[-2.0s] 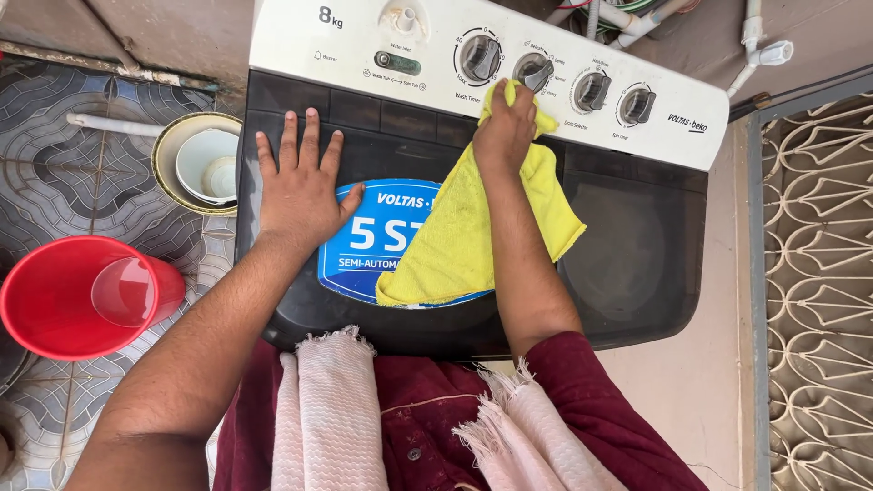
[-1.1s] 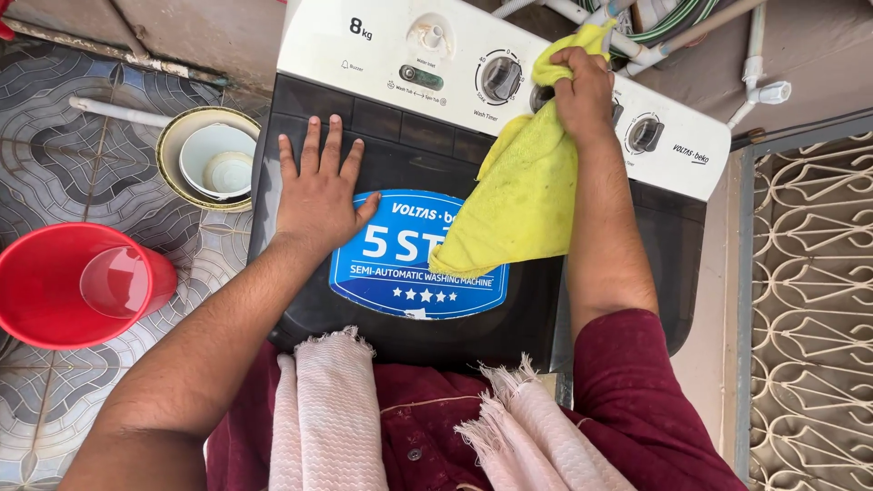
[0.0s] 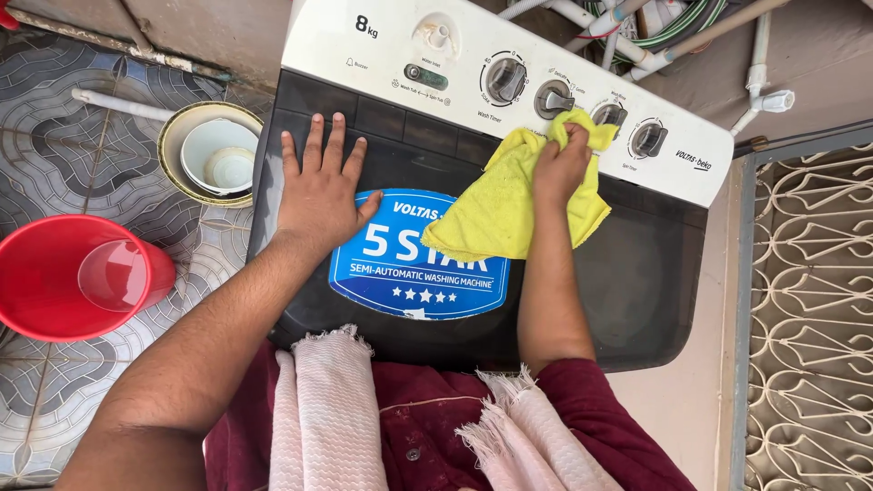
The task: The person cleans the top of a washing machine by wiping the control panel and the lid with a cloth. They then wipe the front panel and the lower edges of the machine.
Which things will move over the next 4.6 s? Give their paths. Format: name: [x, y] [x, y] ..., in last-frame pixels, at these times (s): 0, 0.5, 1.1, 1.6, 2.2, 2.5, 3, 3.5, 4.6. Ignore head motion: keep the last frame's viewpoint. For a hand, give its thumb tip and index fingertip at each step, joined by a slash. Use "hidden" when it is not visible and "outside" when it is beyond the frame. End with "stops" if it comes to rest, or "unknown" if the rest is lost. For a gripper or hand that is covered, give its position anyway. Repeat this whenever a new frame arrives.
yellow cleaning cloth: [516, 202] [500, 196] [517, 189] [477, 198] [466, 226] [465, 229] [466, 222] [484, 233] [500, 165]
right hand: [554, 142]/[564, 125] [515, 120]/[521, 94] [502, 140]/[500, 111] [453, 158]/[447, 128] [477, 126]/[476, 82] [480, 124]/[471, 82] [468, 119]/[450, 87] [514, 137]/[505, 116] [510, 46]/[498, 48]

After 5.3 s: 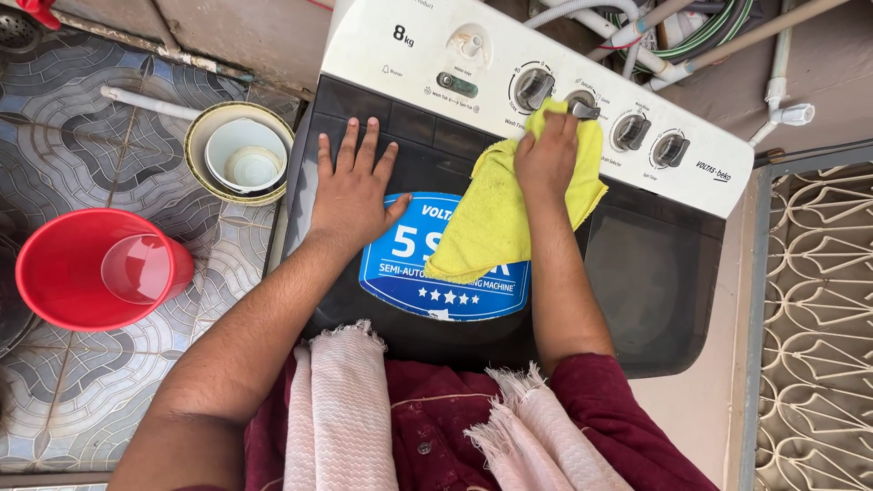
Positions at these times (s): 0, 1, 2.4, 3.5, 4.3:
yellow cleaning cloth: [507, 202] [521, 300] [420, 208] [494, 291] [425, 204]
left hand: [405, 198]/[388, 145] [403, 202]/[383, 148] [332, 199]/[287, 152] [385, 184]/[369, 132] [374, 196]/[357, 138]
right hand: [533, 135]/[548, 113] [553, 219]/[570, 198] [359, 123]/[355, 79] [467, 243]/[478, 203] [360, 125]/[353, 82]

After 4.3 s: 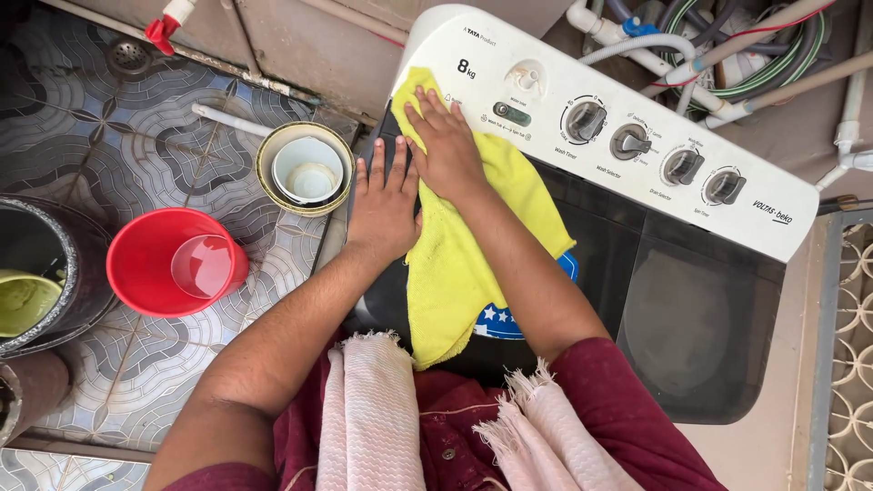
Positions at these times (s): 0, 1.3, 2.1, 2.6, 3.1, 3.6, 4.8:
yellow cleaning cloth: [467, 225] [463, 130] [518, 230] [762, 107] [666, 78] outside [648, 100]
left hand: [420, 211]/[412, 156] [424, 208]/[412, 158] [517, 199]/[516, 171] [514, 252]/[523, 224] [512, 242]/[519, 215] stops
right hand: [416, 144]/[416, 105] [418, 30]/[428, 4] [539, 248]/[588, 178] [805, 117]/[817, 102] [578, 86]/[579, 99] outside [637, 89]/[635, 97]

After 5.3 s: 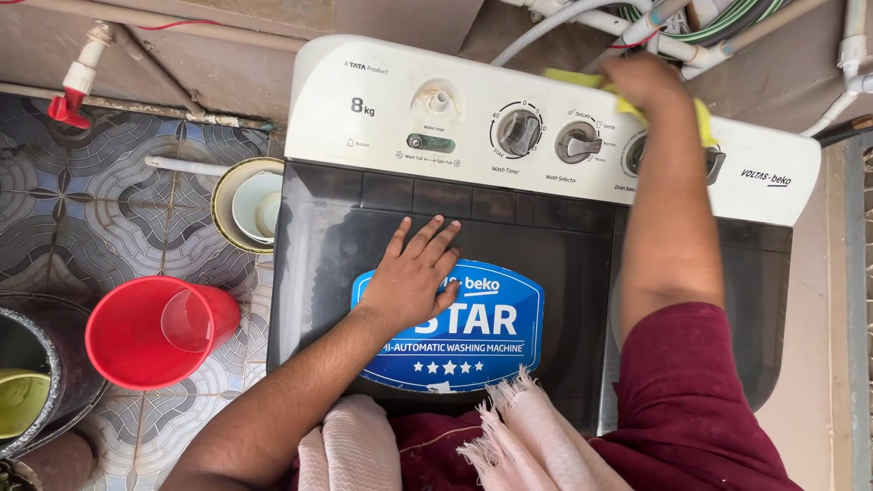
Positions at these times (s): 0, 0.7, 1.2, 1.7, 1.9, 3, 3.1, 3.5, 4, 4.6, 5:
yellow cleaning cloth: [634, 102] [396, 32] [307, 138] [375, 320] [413, 325] [476, 216] [547, 224] [791, 122] [487, 58] [519, 63] hidden
left hand: [455, 284]/[452, 252] [456, 279]/[454, 247] [460, 290]/[462, 255] [381, 339]/[373, 281] [387, 307]/[387, 276] [354, 213]/[341, 173] [354, 213]/[341, 173] [351, 217]/[338, 177] [337, 218]/[323, 175] stops
right hand: [600, 71]/[605, 85] [414, 47]/outside [311, 185]/[273, 129] [417, 327]/[394, 294] [459, 321]/[444, 281] [448, 233]/[454, 190] [514, 224]/[532, 189] [838, 111]/[856, 81] [481, 42]/[495, 56] [489, 60]/[496, 54] [351, 46]/[358, 54]

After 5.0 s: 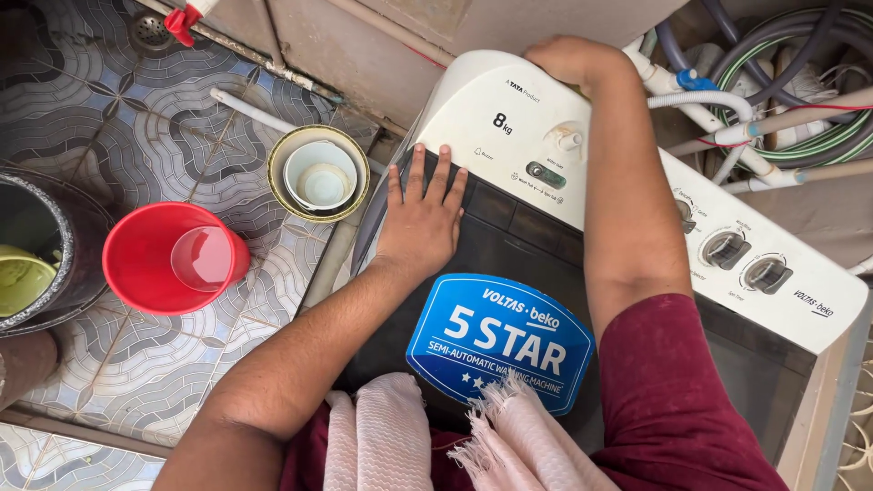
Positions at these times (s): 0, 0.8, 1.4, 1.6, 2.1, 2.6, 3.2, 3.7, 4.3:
yellow cleaning cloth: hidden hidden [693, 147] [603, 93] [753, 178] [757, 477] [507, 301] [569, 420] [583, 382]
left hand: [457, 213]/[460, 170] [465, 209]/[469, 169] [466, 204]/[472, 162] [466, 201]/[470, 161] [469, 203]/[474, 164] [472, 204]/[477, 164] [474, 194]/[475, 167] [481, 195]/[473, 165] [481, 207]/[463, 162]
right hand: [523, 67]/[520, 75] [681, 107]/[672, 111] [706, 173]/[698, 167] [629, 87]/[622, 100] [804, 182]/[795, 189] outside [489, 248]/[520, 211] [571, 393]/[604, 368] [619, 324]/[655, 307]

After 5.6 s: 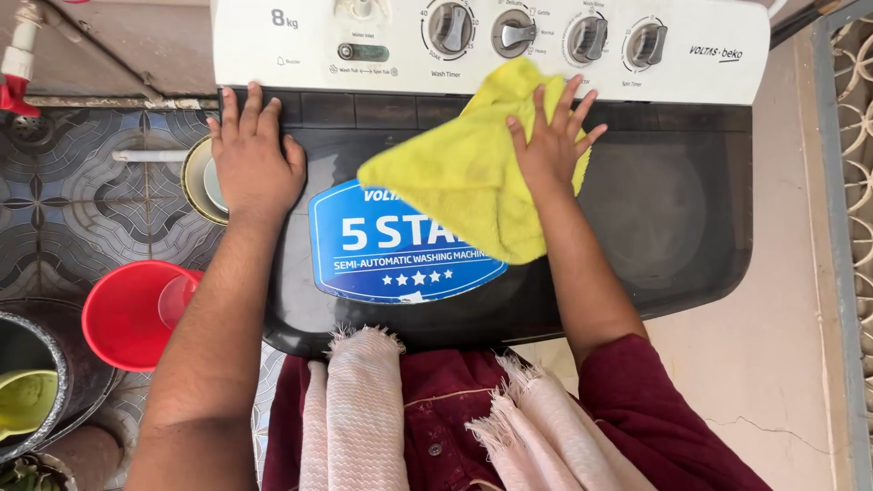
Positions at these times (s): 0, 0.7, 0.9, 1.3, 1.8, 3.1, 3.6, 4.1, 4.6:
yellow cleaning cloth: [491, 170] [435, 175] [520, 162] [374, 169] [492, 233] [459, 287] [413, 143] [337, 258] [304, 239]
left hand: [287, 140]/[273, 99] [291, 140]/[277, 99] [295, 143]/[279, 100] [298, 144]/[284, 103] [295, 138]/[283, 98] [454, 340]/[470, 268] [401, 161]/[379, 108] [331, 293]/[331, 237] [323, 280]/[271, 224]
right hand: [509, 119]/[540, 89] [463, 134]/[439, 96] [555, 134]/[555, 99] [367, 143]/[363, 95] [523, 203]/[535, 167] [479, 253]/[490, 208] [501, 236]/[511, 204] [389, 261]/[395, 213] [311, 229]/[306, 177]

